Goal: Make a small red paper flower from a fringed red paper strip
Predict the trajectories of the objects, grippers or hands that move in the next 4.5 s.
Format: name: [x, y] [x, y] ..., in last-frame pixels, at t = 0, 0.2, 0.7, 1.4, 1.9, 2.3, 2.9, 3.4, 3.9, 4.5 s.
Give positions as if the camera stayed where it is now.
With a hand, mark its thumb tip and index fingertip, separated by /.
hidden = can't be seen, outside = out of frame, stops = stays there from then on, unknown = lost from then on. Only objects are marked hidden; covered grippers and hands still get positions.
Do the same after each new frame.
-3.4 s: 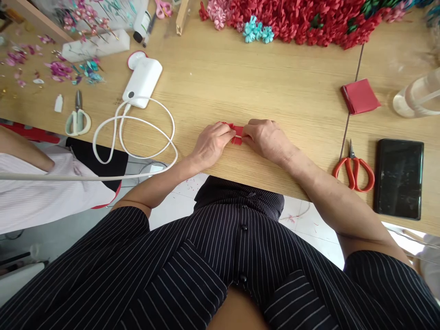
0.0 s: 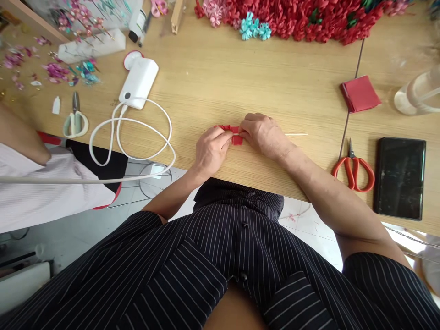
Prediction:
thin wooden skewer: [238, 134] [239, 135] [238, 135] [240, 132] [240, 130] [240, 129] [241, 129] [243, 130] [249, 128] [244, 131]
left hand: [228, 136]/[235, 136] [229, 136]/[236, 137] [228, 136]/[234, 137] [230, 136]/[236, 133] [232, 133]/[235, 132] [232, 132]/[235, 130] [231, 127]/[232, 130] [232, 128]/[234, 130] [231, 129]/[234, 127] [227, 128]/[230, 128]
right hand: [243, 130]/[241, 135] [240, 129]/[237, 134] [241, 128]/[240, 134] [244, 128]/[244, 132] [245, 126]/[243, 130] [245, 128]/[244, 131] [248, 127]/[247, 130] [249, 127]/[248, 130] [256, 125]/[254, 129] [250, 130]/[249, 133]

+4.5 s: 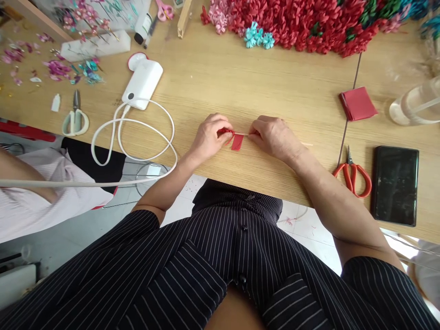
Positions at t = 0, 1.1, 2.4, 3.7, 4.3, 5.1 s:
thin wooden skewer: [245, 135] [245, 135] [245, 134] [246, 133] [248, 123] [287, 141]
left hand: [229, 131]/[232, 131] [227, 133]/[230, 134] [229, 134]/[234, 131] [229, 139]/[232, 142] [226, 130]/[230, 129] [231, 133]/[233, 131]
right hand: [252, 134]/[250, 137] [251, 133]/[251, 137] [251, 132]/[251, 136] [251, 131]/[249, 136] [254, 124]/[250, 125] [242, 129]/[240, 132]

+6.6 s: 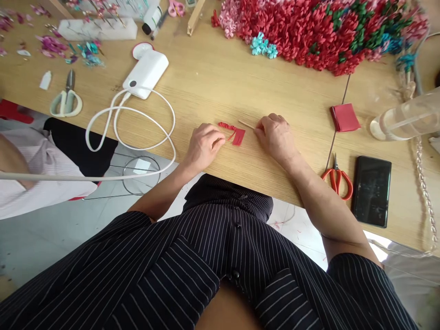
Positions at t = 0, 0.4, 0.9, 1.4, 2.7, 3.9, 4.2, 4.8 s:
thin wooden skewer: [250, 126] [242, 139] [240, 143] [239, 143] [239, 146] [238, 142] stops
left hand: [223, 138]/[224, 140] [225, 143]/[228, 145] [226, 145]/[228, 148] [225, 141]/[229, 144] [230, 142]/[232, 146] [234, 140]/[236, 141] [227, 141]/[234, 137] [228, 147]/[233, 147]
right hand: [255, 126]/[254, 130] [250, 141]/[244, 143] [247, 143]/[242, 146] [247, 144]/[241, 147] [244, 132]/[241, 137] [244, 138]/[242, 139] [243, 142]/[244, 142] [245, 143]/[240, 144]

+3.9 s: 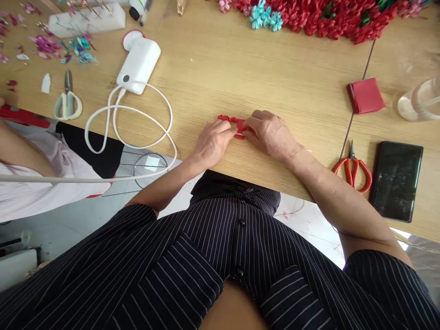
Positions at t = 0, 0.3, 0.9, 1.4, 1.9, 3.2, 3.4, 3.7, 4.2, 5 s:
left hand: [235, 132]/[238, 133] [228, 134]/[236, 129] [229, 140]/[235, 140] [232, 135]/[236, 136] [234, 133]/[237, 133] [235, 135]/[236, 140] [235, 136]/[238, 140] [237, 132]/[238, 134] stops

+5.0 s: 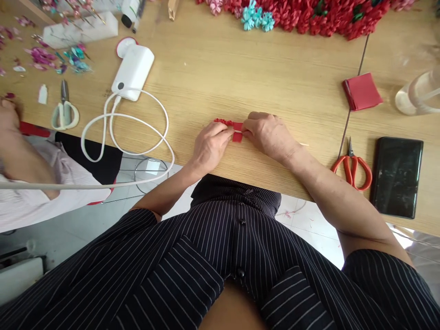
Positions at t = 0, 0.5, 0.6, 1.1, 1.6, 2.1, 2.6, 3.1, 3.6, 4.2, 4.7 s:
thin wooden skewer: [239, 131] [240, 128] [241, 127] [242, 126] [242, 126] [242, 125] [243, 125] [242, 126] [248, 123] [242, 125] [242, 126]
left hand: [230, 133]/[236, 133] [233, 131]/[237, 127] [232, 132]/[237, 127] [233, 131]/[237, 127] [233, 130]/[238, 127] [231, 126]/[236, 122] [233, 123]/[235, 128] [232, 124]/[235, 126] [230, 125]/[235, 119] [227, 123]/[232, 121] [229, 126]/[233, 123]
right hand: [244, 129]/[243, 134] [245, 124]/[244, 130] [246, 125]/[244, 131] [249, 118]/[243, 122] [249, 116]/[243, 119] [243, 122]/[244, 124] [245, 123]/[244, 126] [248, 121]/[242, 125] [251, 117]/[250, 124] [251, 124]/[246, 130] [247, 122]/[244, 128]

